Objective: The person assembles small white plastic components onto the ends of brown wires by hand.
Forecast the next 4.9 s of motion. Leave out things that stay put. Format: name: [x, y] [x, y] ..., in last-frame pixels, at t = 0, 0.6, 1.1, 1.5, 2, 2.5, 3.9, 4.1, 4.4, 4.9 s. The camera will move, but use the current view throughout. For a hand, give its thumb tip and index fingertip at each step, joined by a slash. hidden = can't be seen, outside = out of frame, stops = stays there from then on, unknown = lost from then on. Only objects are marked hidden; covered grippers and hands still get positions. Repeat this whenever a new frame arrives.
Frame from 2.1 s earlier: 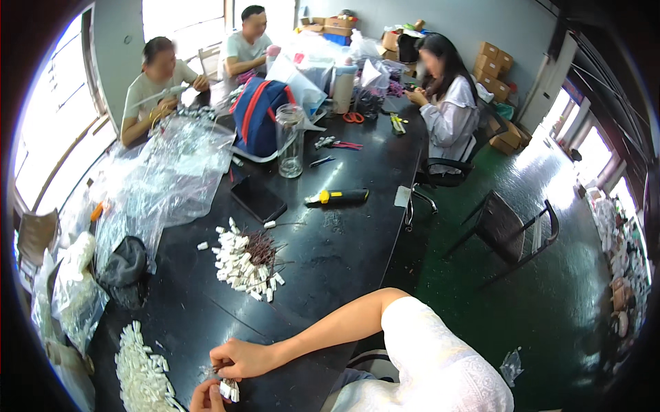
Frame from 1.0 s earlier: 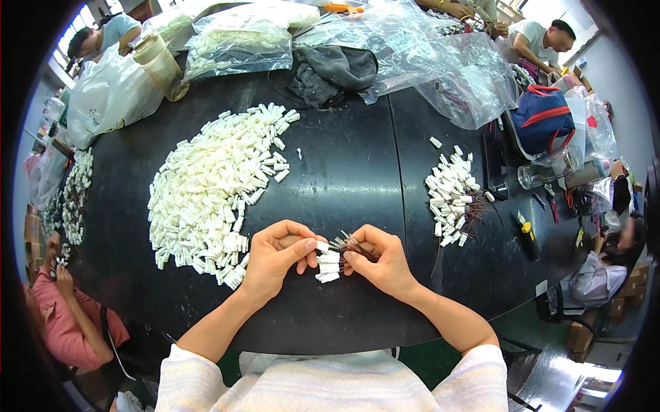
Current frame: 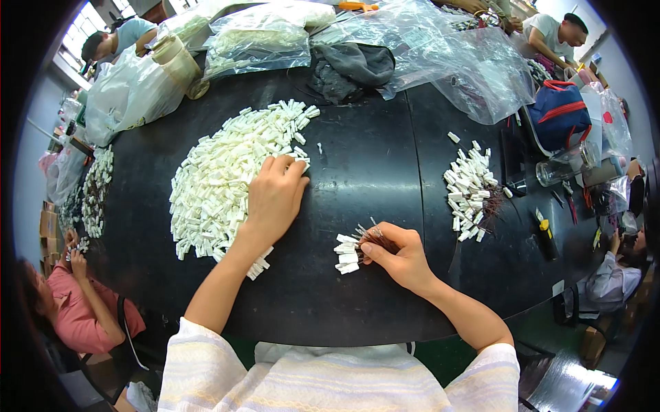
white plastic connector: hidden [341, 225] [346, 230] [347, 236] [355, 244] hidden hidden hidden hidden hidden
white plastic connector: hidden [308, 156] [308, 156] [308, 156] [308, 156] hidden [353, 242] hidden hidden hidden
left hand: [305, 179]/[305, 168] [337, 223]/[337, 214] [340, 227]/[343, 222] [340, 231]/[342, 231] [351, 243]/[351, 241] [317, 179]/[319, 171] [341, 230]/[337, 224] [285, 180]/[288, 171] [280, 182]/[286, 175] [332, 216]/[336, 221]

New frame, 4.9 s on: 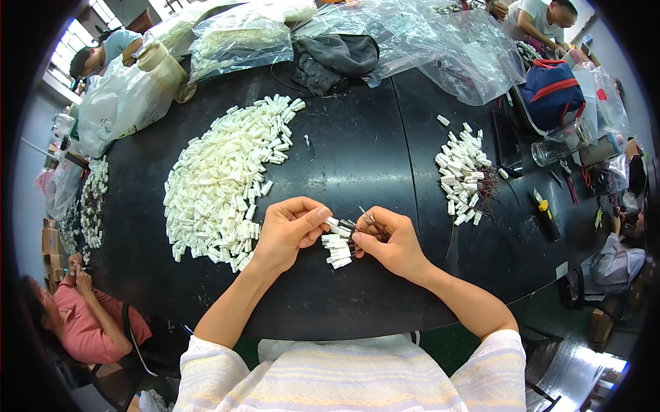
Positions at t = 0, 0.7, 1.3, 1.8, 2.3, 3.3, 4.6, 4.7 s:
white plastic connector: [332, 222] [338, 230] [343, 236] hidden hidden hidden hidden hidden
white plastic connector: [266, 187] [266, 187] [266, 187] [295, 204] [327, 222] [343, 235] hidden hidden
left hand: [322, 209]/[326, 213] [335, 218]/[333, 227] [337, 223]/[334, 230] [270, 194]/[269, 184] [323, 209]/[326, 212] [335, 226]/[334, 227] [322, 235]/[319, 223] [323, 225]/[318, 218]

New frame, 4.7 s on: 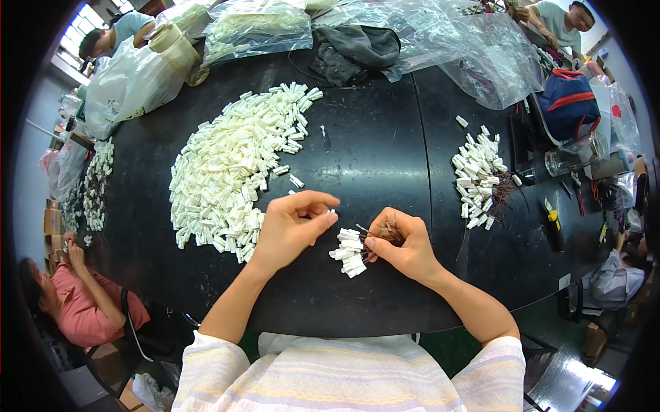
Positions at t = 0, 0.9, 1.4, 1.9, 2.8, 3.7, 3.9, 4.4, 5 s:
white plastic connector: [332, 212] [353, 235] hidden hidden hidden hidden hidden hidden hidden
white plastic connector: [292, 193] [292, 193] [297, 198] [347, 223] [356, 238] hidden hidden hidden hidden
white plastic connector: [296, 181] [296, 181] [296, 181] [296, 181] [296, 181] [345, 222] [348, 221] [348, 225] [359, 235]
left hand: [335, 219]/[331, 211] [353, 226]/[341, 233] [294, 200]/[296, 192] [345, 224]/[352, 218] [344, 224]/[343, 220] [338, 211]/[344, 217] [340, 217]/[343, 216] [340, 227]/[342, 220] [349, 236]/[352, 230]

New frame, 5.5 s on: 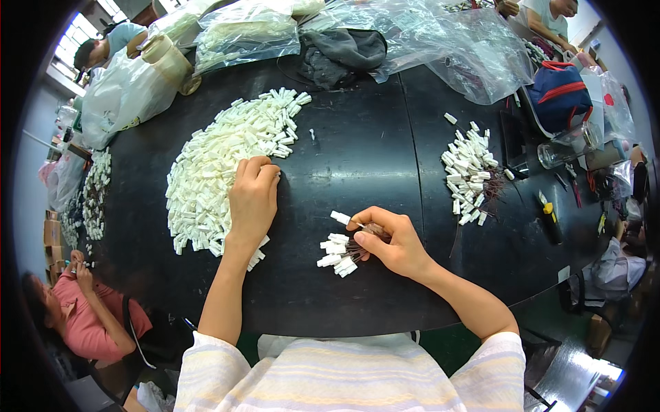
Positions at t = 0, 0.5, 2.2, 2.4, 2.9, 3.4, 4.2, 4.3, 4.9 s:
small bunch of brown wires: hidden hidden [363, 224] [376, 220] [377, 223] [365, 234] [359, 238] [359, 240] [354, 236]
white plastic connector: [300, 186] [332, 202] [339, 225] [341, 226] [343, 230] [338, 249] [340, 242] [340, 244] [332, 234]
white plastic connector: hidden [268, 192] [268, 192] [268, 192] [268, 192] [323, 207] [342, 230] [347, 234] [340, 218]
left hand: [278, 176]/[278, 169] [330, 204]/[334, 196] [335, 218]/[337, 219] [340, 223]/[339, 223] [338, 227]/[338, 224] [317, 201]/[324, 197] [338, 226]/[339, 223] [342, 232]/[343, 229] [266, 200]/[256, 200]
right hand: [359, 233]/[353, 228] [373, 222]/[363, 235] [364, 232]/[364, 236] [366, 231]/[366, 233] [366, 230]/[365, 234] [365, 233]/[358, 236] [362, 238]/[366, 242] [362, 238]/[366, 242] [368, 230]/[355, 230]

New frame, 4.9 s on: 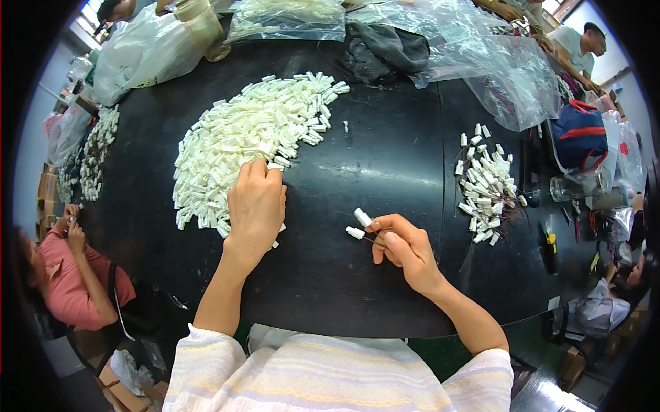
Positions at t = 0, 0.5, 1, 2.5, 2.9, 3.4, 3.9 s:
single brown wire: hidden hidden hidden [514, 181] [390, 220] [376, 228] [372, 232]
left hand: [282, 186]/[272, 185] [338, 210]/[345, 202] [345, 216]/[350, 216] [270, 168]/[276, 164] [281, 165]/[275, 156] [277, 171]/[277, 165] [348, 208]/[354, 212]
right hand: [387, 234]/[374, 231] [380, 237]/[379, 238] [378, 233]/[380, 236] [520, 182]/[522, 182] [400, 231]/[394, 227] [386, 236]/[380, 224] [380, 241]/[383, 240]

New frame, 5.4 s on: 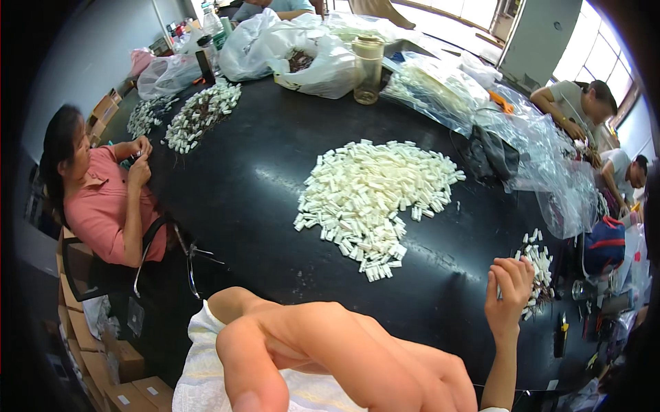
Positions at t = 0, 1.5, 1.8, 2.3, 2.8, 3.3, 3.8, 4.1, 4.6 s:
left hand: [193, 375]/outside [323, 72]/[325, 68] [326, 77]/[328, 66] [334, 77]/[328, 74] [329, 74]/[322, 68] [324, 71]/[315, 63] [321, 69]/[314, 61] stops
right hand: [496, 273]/[497, 270] [426, 328]/[434, 308] [424, 336]/[430, 319] [430, 334]/[438, 318] [424, 335]/[430, 322] unknown

